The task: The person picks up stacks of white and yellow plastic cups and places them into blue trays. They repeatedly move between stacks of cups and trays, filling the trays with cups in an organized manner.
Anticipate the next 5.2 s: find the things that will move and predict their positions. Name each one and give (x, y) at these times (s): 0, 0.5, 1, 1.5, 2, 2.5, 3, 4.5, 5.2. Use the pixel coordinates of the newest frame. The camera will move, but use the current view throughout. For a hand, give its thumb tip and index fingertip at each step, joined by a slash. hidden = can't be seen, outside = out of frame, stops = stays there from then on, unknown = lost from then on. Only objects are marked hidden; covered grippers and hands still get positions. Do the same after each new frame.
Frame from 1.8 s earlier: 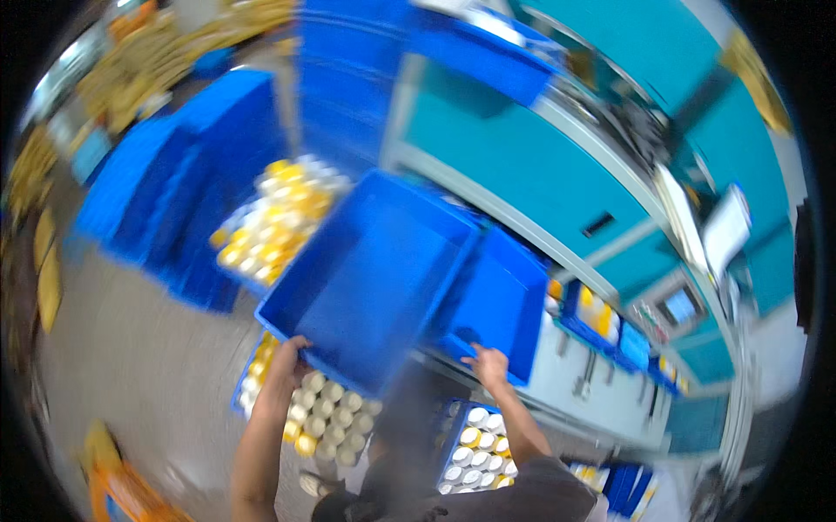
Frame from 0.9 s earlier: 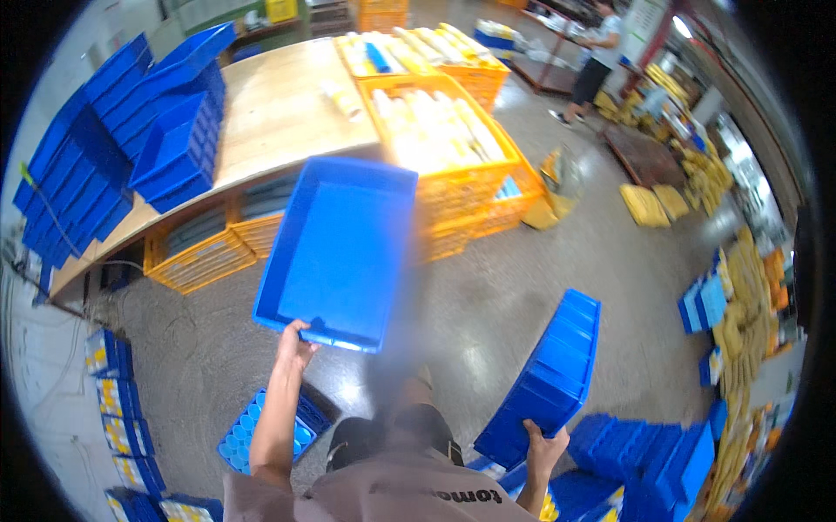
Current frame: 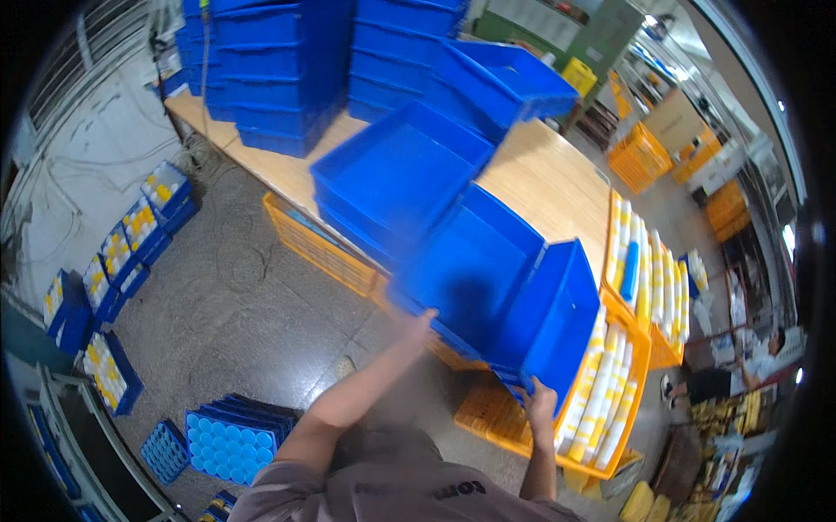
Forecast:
empty blue plastic bin: (468, 270) (414, 229) hidden hidden hidden hidden hidden hidden hidden
empty blue plastic bin: (554, 324) (488, 222) hidden hidden hidden hidden hidden hidden hidden
green air blow gun with hose: outside outside outside (130, 107) (181, 166) (186, 170) (125, 181) (114, 174) (107, 199)
blue tray of white and yellow cups: (167, 191) (167, 191) (167, 191) (167, 191) (167, 191) (169, 192) (129, 198) (125, 241) (122, 256)
left hand: (430, 310)/(425, 306) (334, 289)/(332, 290) (180, 323)/(183, 324) (176, 340)/(180, 344) (141, 218)/(145, 221) (169, 208)/(173, 213) (121, 221)/(121, 229) (122, 279)/(126, 287) (124, 287)/(120, 304)
right hand: (515, 389)/(528, 380) (438, 189)/(446, 170) outside (138, 111)/(141, 110) (178, 172)/(187, 168) (179, 171)/(186, 170) (125, 182)/(132, 179) (118, 179)/(124, 175) (112, 203)/(116, 202)

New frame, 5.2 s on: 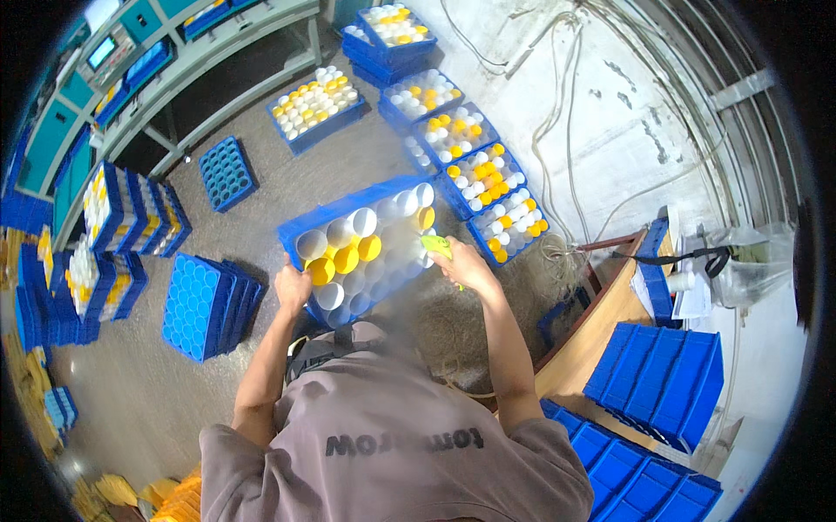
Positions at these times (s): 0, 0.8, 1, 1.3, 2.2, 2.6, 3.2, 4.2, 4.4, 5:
green air blow gun with hose: (438, 247) (389, 261) (375, 267) (402, 260) (380, 306) (405, 284) (450, 248) (441, 255) (446, 245) (400, 274)
blue tray of white and yellow cups: (363, 248) (354, 258) (358, 257) (364, 256) (343, 252) (338, 250) (341, 244) (327, 235) (324, 234) (312, 238)
left hand: (304, 272)/(287, 255) (309, 268)/(282, 256) (313, 267)/(286, 254) (317, 264)/(292, 251) (300, 261)/(283, 260) (289, 274)/(281, 274) (282, 285)/(279, 284) (272, 285)/(273, 286) stops
right hand: (430, 255)/(440, 254) (383, 275)/(399, 262) (374, 279)/(388, 266) (395, 271)/(413, 255) (379, 314)/(396, 302) (403, 293)/(418, 283) (444, 255)/(458, 254) (435, 263)/(451, 261) (436, 255)/(453, 254) (396, 285)/(411, 278)

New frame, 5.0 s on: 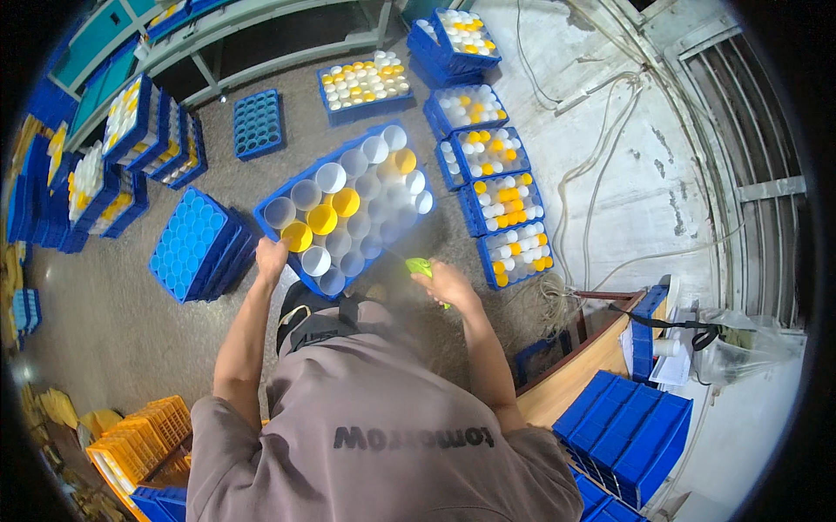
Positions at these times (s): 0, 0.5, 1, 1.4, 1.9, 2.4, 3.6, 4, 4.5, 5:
green air blow gun with hose: (419, 268) (382, 291) (356, 274) (317, 189) (223, 124) (216, 63) (181, 55) (194, 75) (248, 182) (285, 202)
blue tray of white and yellow cups: (346, 207) (335, 211) (307, 205) (269, 170) (222, 146) (184, 128) (106, 100) (113, 70) (113, 70) hidden
left hand: (286, 239)/(282, 242) (283, 231)/(278, 236) (257, 232)/(255, 241) (220, 201)/(218, 210) (185, 175)/(180, 186) (151, 165)/(151, 178) (87, 122)/(92, 124) (168, 68)/(170, 68) (182, 139)/(188, 136) (305, 118)/(298, 122)
right hand: (414, 277)/(428, 275) (379, 300)/(394, 287) (351, 286)/(367, 274) (306, 199)/(329, 192) (215, 131)/(234, 122) (211, 66)/(224, 59) (174, 59)/(182, 58) (186, 76)/(197, 78) (240, 175)/(244, 191) (281, 193)/(285, 215)

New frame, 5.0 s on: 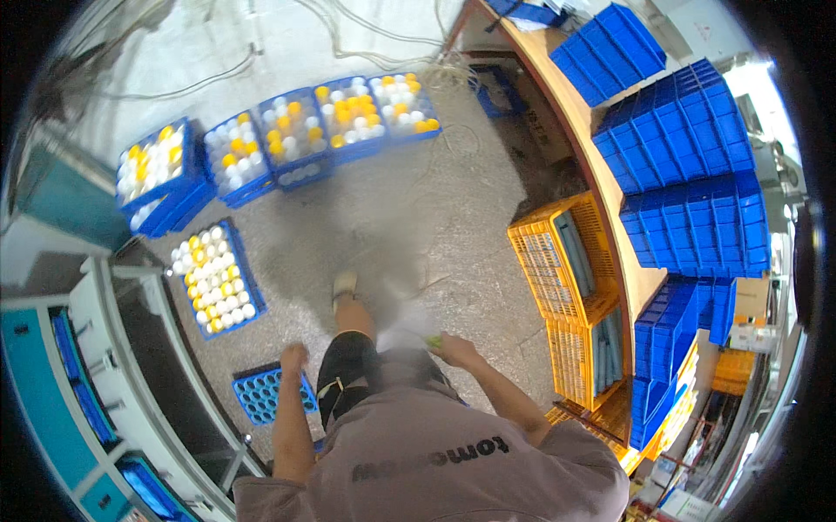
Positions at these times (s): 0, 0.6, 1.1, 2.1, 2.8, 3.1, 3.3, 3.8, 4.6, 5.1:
green air blow gun with hose: (432, 343) (478, 188) (437, 154) (491, 161) (484, 141) (476, 138) (469, 137) (458, 129) (480, 169) (501, 201)
blue tray of white and yellow cups: (404, 104) (404, 104) (404, 104) (412, 94) (412, 140) (396, 163) (391, 179) (390, 209) (427, 218) (438, 225)
left hand: (299, 345)/(303, 352) (348, 180)/(348, 187) (359, 132)/(357, 141) (413, 120)/(414, 123) (403, 179)/(388, 189) (394, 219)/(388, 233) (396, 246)/(389, 255) (390, 291)/(382, 291) (426, 283)/(423, 291) (437, 275)/(411, 295)
right hand: (428, 349)/(441, 341) (470, 185)/(483, 193) (434, 154)/(444, 160) (482, 159)/(490, 164) (487, 143)/(490, 144) (481, 142)/(479, 139) (474, 141)/(474, 137) (460, 137)/(465, 131) (485, 175)/(485, 163) (511, 208)/(498, 192)

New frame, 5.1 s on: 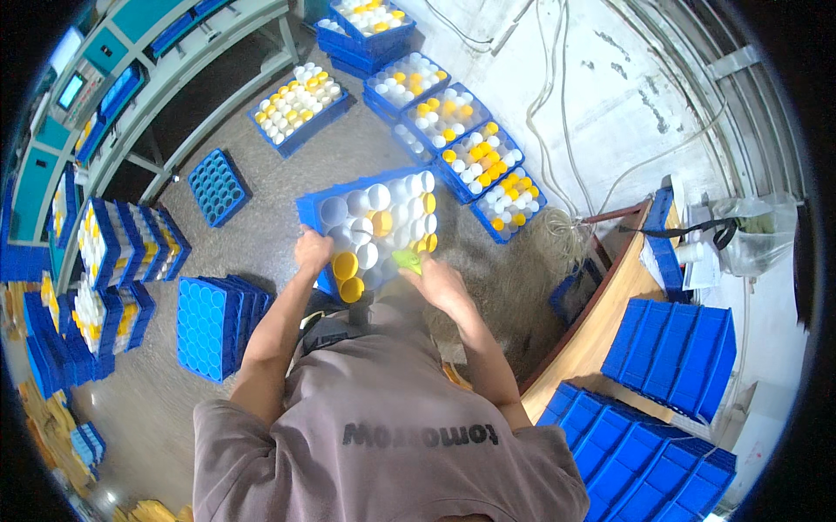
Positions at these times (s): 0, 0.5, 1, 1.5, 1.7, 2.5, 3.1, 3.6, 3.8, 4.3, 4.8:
green air blow gun with hose: (408, 261) (392, 242) (427, 223) (468, 198) (472, 190) (397, 252) (399, 290) (455, 238) (468, 217) (471, 244) (445, 260)
blue tray of white and yellow cups: (375, 231) (368, 229) (367, 226) (367, 227) (369, 229) (370, 235) (365, 226) (358, 223) (358, 223) (357, 222) (345, 224)
left hand: (322, 241)/(300, 226) (320, 243)/(293, 226) (314, 245)/(297, 236) (308, 251)/(300, 253) (307, 254)/(300, 259) (319, 245)/(294, 232) (318, 239)/(301, 239) (302, 256)/(296, 262) (297, 259)/(295, 261) (296, 258)/(294, 261) (289, 265)/(288, 267)
right hand: (402, 271)/(419, 260) (387, 251)/(407, 244) (422, 231)/(441, 229) (458, 204)/(477, 207) (463, 198)/(480, 204) (394, 268)/(409, 249) (398, 298)/(416, 289) (449, 246)/(464, 244) (462, 227)/(477, 230) (461, 251)/(476, 263) (437, 269)/(452, 274)

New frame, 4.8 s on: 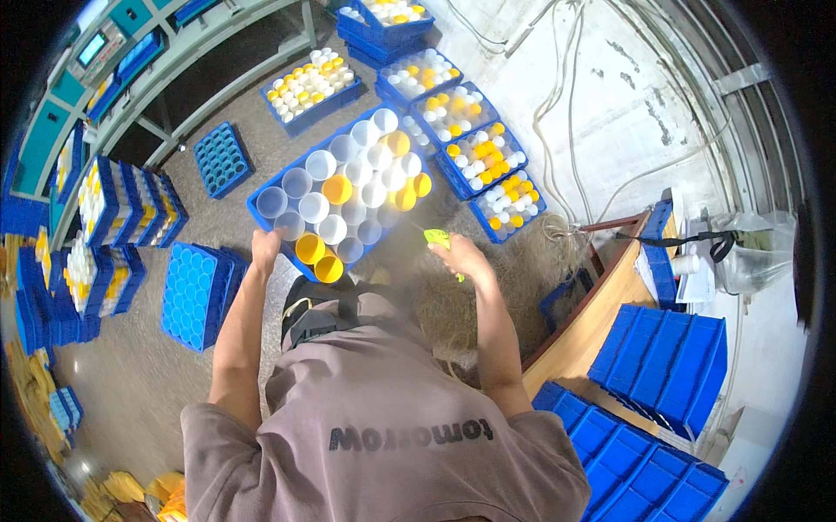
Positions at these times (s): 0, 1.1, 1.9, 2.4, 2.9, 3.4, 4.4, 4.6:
green air blow gun with hose: (438, 239) (303, 211) (193, 145) (190, 78) (142, 90) (122, 98) (134, 111) (138, 113)
blue tray of white and yellow cups: (342, 191) (240, 129) (146, 127) (116, 115) (78, 126) (39, 179) (37, 194) (38, 181)
left hand: (282, 230)/(281, 234) (235, 185)/(235, 193) (176, 175)/(165, 190) (137, 183)/(140, 192) (101, 205)/(104, 209) (68, 237)/(72, 241) (50, 235)/(54, 238) (53, 210)/(58, 217)
right hand: (429, 247)/(443, 255) (296, 221)/(319, 212) (187, 154)/(203, 140) (185, 83)/(199, 70) (139, 88)/(150, 79) (118, 104)/(126, 96) (129, 118)/(136, 110) (133, 120)/(140, 112)

